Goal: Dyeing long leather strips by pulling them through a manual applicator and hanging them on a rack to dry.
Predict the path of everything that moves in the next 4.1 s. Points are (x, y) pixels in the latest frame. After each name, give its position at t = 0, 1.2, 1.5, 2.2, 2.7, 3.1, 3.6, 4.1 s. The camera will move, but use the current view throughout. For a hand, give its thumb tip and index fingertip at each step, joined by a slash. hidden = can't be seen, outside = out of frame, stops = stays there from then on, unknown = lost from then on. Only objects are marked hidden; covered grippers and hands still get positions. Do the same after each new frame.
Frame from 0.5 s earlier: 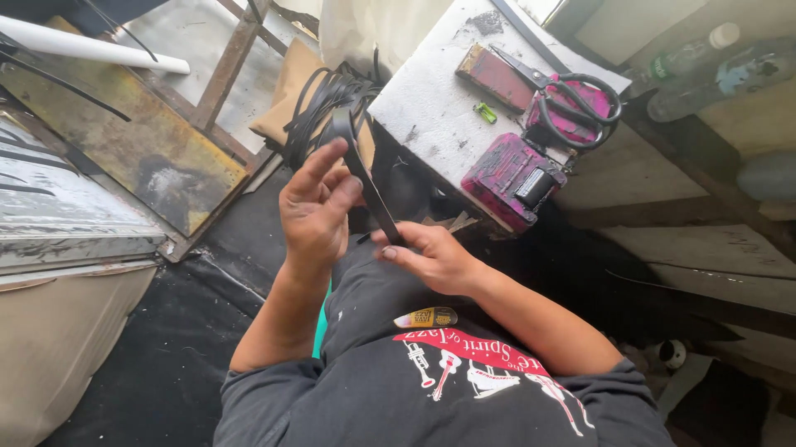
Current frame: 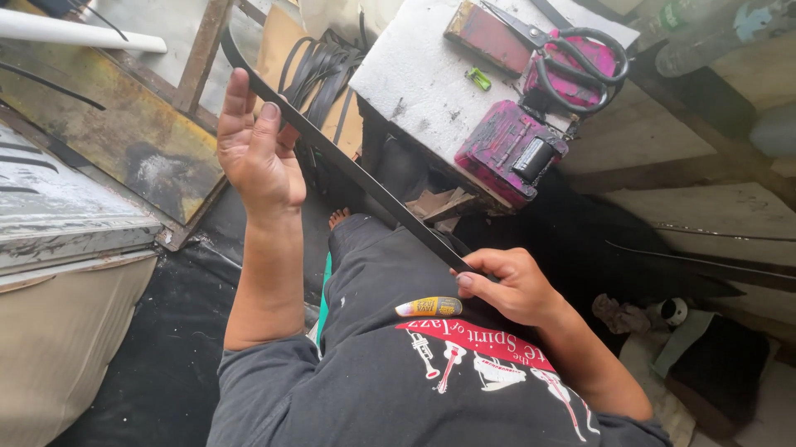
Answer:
long black leather strip: (354, 171) (461, 145) (456, 135) (442, 121) (447, 114) (440, 119) (429, 130) (428, 130)
large black-handled scissors: (556, 52) (556, 52) (556, 52) (555, 52) (597, 82) (533, 241) (510, 258) (508, 261)
left hand: (273, 107)/(241, 74) (455, 198)/(450, 181) (457, 195)/(448, 158) (450, 192)/(439, 150) (452, 179)/(444, 138) (458, 207)/(438, 151) (447, 216)/(428, 170) (449, 216)/(430, 174)
right hand: (460, 279)/(457, 278) (505, 288)/(505, 302) (511, 271)/(514, 270) (605, 89)/(599, 82) (606, 129)/(637, 124) (519, 257)/(542, 263) (503, 277)/(527, 275) (507, 284)/(527, 291)

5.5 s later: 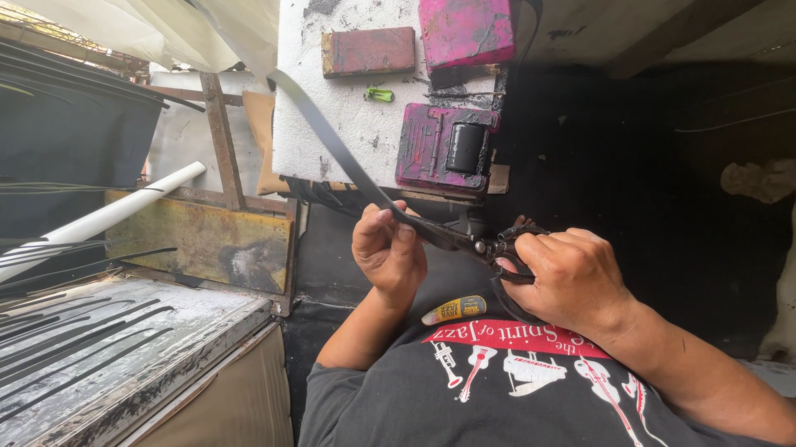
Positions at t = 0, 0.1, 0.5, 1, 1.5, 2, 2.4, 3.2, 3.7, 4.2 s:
long black leather strip: (358, 176) (353, 177) (352, 177) (351, 178) (357, 177) (340, 188) (336, 193) (341, 199) (361, 201) (367, 211)
large black-handled scissors: (490, 250) (490, 249) (486, 249) (487, 249) (488, 248) (479, 254) (475, 255) (478, 257) (470, 278) (499, 287)
left hand: (406, 230)/(386, 215) (408, 232)/(383, 216) (414, 235)/(385, 218) (415, 235)/(386, 221) (415, 237)/(394, 225) (404, 241)/(379, 232) (400, 245)/(375, 237) (395, 248)/(369, 235) (398, 248)/(377, 227) (334, 203)/(304, 181)
right hand: (501, 263)/(529, 268) (497, 265)/(525, 262) (493, 266)/(522, 263) (500, 263)/(529, 268) (501, 259)/(530, 267) (488, 269)/(515, 266) (487, 268)/(514, 271) (486, 269)/(508, 268) (462, 289)/(468, 283) (499, 299)/(507, 294)

